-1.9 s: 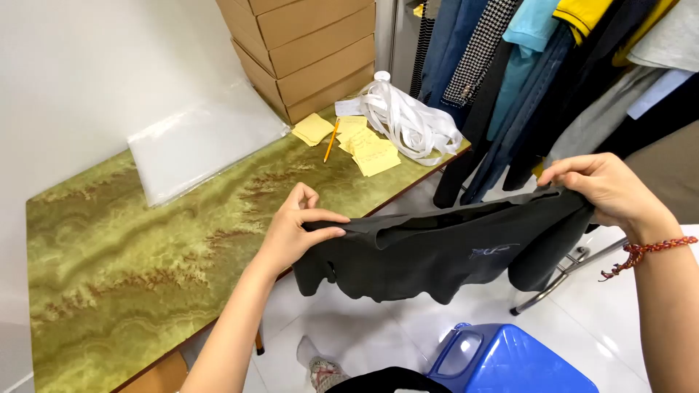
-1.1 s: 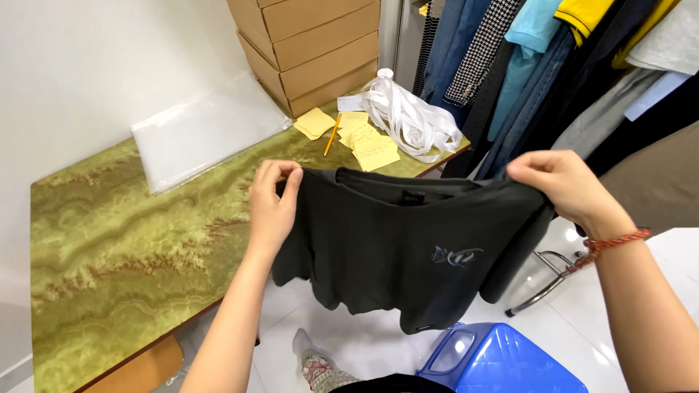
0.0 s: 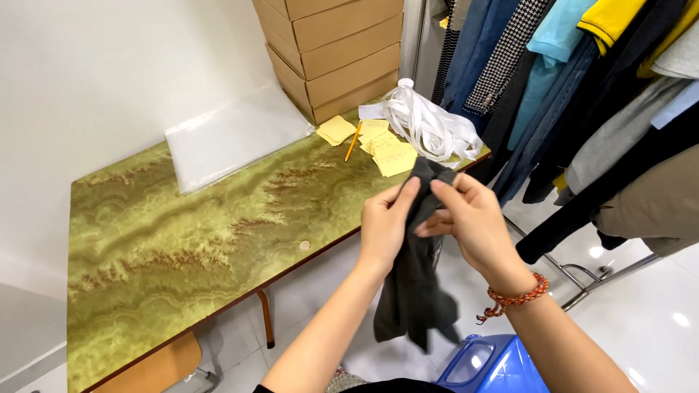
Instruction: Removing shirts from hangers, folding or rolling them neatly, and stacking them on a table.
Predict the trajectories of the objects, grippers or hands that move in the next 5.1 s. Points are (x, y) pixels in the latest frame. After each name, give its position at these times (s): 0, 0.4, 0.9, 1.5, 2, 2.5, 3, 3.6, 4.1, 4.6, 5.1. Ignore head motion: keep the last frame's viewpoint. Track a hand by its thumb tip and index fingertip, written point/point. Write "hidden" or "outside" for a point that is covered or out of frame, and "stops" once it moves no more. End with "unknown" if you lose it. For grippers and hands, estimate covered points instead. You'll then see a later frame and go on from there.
black printed T-shirt: (417, 262) (405, 259) (414, 248) (434, 232) (435, 227) (428, 228) (352, 225) (278, 254) (277, 242) (227, 190) (218, 151)
left hand: (413, 183)/(417, 183) (418, 190)/(425, 186) (403, 183)/(410, 174) (399, 204)/(391, 184) (391, 215)/(388, 201) (330, 229)/(333, 224) (247, 246)/(249, 241) (183, 312)/(172, 304) (148, 313)/(148, 301) (88, 234)/(75, 243) (105, 169)/(104, 172)
right hand: (432, 185)/(432, 192) (427, 186)/(437, 191) (411, 168)/(424, 159) (422, 142)/(442, 135) (437, 147)/(461, 141) (455, 143)/(472, 140) (385, 153)/(394, 143) (278, 170)/(287, 157) (289, 127)/(297, 118) (228, 55)/(250, 53) (193, 35)/(204, 25)

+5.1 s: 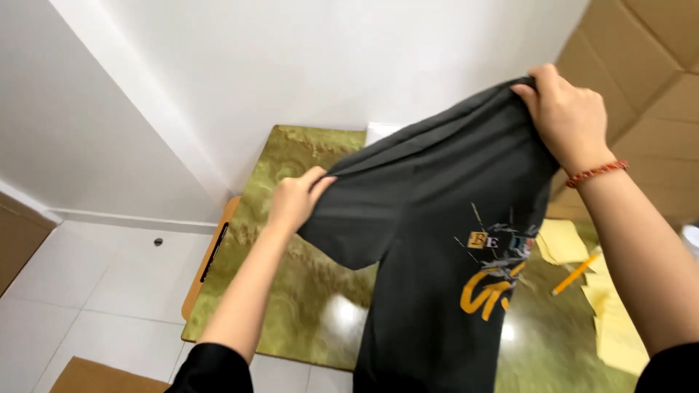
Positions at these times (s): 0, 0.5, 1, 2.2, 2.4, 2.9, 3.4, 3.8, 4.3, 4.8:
black printed T-shirt: (448, 229) (427, 199) (411, 199) (427, 184) (431, 203) (431, 220) (434, 215) (437, 211) (435, 202) (433, 222)
left hand: (332, 180)/(326, 180) (345, 178)/(339, 185) (347, 174)/(343, 189) (441, 188)/(445, 193) (414, 203)/(419, 203) (382, 239)/(371, 210) (390, 187)/(391, 182) (414, 155)/(404, 148) (405, 150)/(408, 147) (414, 173)/(411, 159)
right hand: (517, 87)/(539, 81) (458, 122)/(472, 122) (437, 141)/(449, 144) (436, 204)/(427, 204) (436, 212)/(447, 214) (443, 223)/(447, 209) (474, 169)/(478, 167) (468, 161)/(474, 162) (476, 165)/(476, 157) (453, 186)/(462, 171)

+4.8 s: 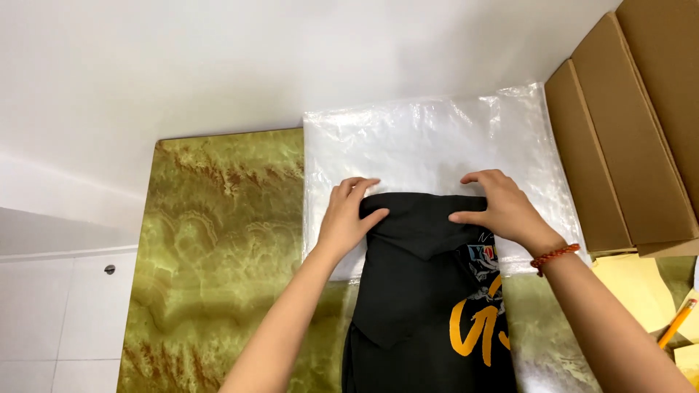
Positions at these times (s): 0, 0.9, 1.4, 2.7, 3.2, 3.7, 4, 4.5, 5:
black printed T-shirt: (426, 293) (428, 294) (430, 330) outside outside outside outside outside outside
left hand: (386, 213)/(377, 183) (392, 224)/(382, 193) (379, 268)/(392, 260) (350, 368)/(372, 359) (377, 359)/(378, 316) (370, 354)/(363, 325) (353, 382)/(368, 367) (378, 388)/(373, 365) outside/(377, 353)
right hand: (453, 220)/(464, 184) (462, 216)/(487, 176) (505, 269)/(493, 267) (484, 375)/(470, 358) (473, 358)/(476, 315) (486, 360)/(485, 336) (507, 392)/(496, 380) outside/(492, 355) outside/(479, 358)

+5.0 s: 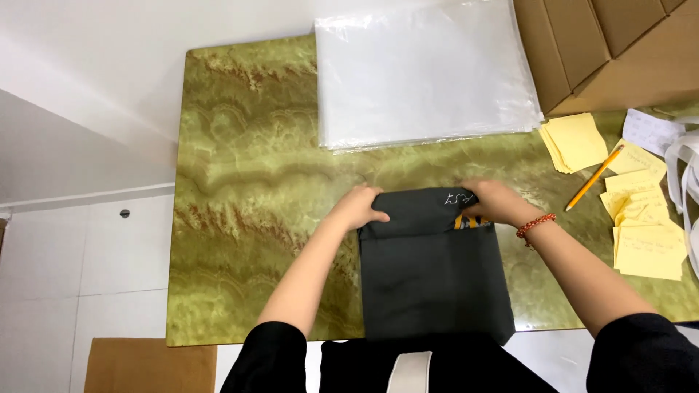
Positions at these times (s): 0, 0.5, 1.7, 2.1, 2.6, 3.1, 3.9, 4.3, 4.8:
black printed T-shirt: (431, 260) (426, 246) (419, 254) (412, 249) (410, 263) (411, 264) (382, 252) (199, 253) (188, 259)
left hand: (389, 221)/(382, 195) (362, 224)/(382, 209) (376, 254)/(380, 243) (379, 244)/(384, 204) (394, 285)/(386, 240) (389, 284)/(406, 246) (359, 279)/(373, 252) (226, 282)/(205, 254) (230, 279)/(200, 252)
right hand: (463, 215)/(459, 195) (493, 225)/(463, 205) (459, 258)/(467, 255) (445, 240)/(444, 219) (448, 274)/(435, 239) (440, 230)/(443, 202) (421, 260)/(445, 214) (373, 270)/(383, 230) (359, 271)/(359, 237)

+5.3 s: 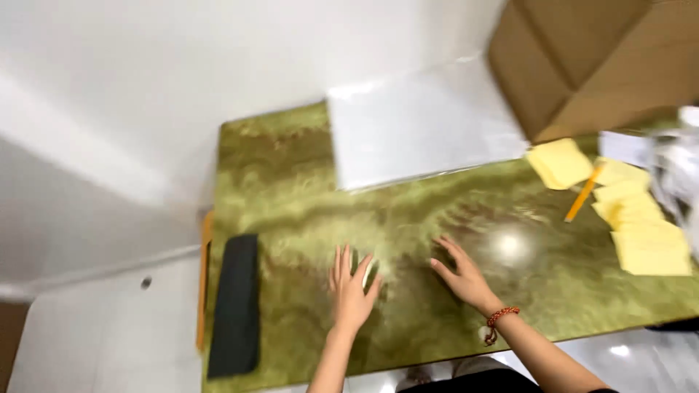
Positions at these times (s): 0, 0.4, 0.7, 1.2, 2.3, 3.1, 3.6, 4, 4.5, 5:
left hand: (379, 275)/(372, 256) (641, 269)/(651, 244) outside unknown
right hand: (432, 262)/(433, 239) outside outside unknown

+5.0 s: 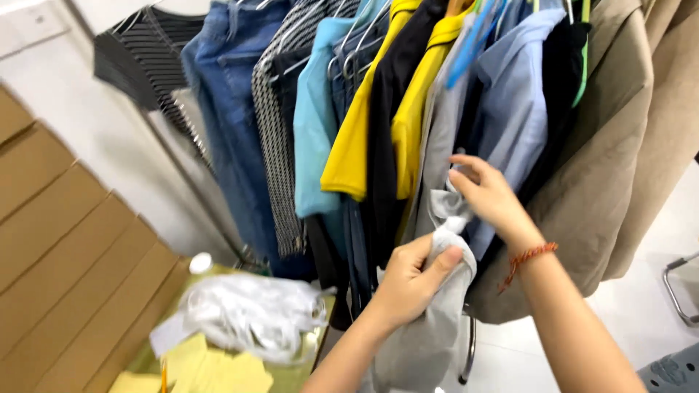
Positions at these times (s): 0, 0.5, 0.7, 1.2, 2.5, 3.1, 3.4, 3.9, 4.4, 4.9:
light gray T-shirt: (431, 311) outside outside outside outside outside outside outside outside outside
left hand: (457, 251)/(447, 267) (401, 390)/outside outside outside outside outside outside outside outside outside
right hand: (451, 175)/(446, 160) (422, 392)/(417, 322) outside outside outside outside outside outside outside outside

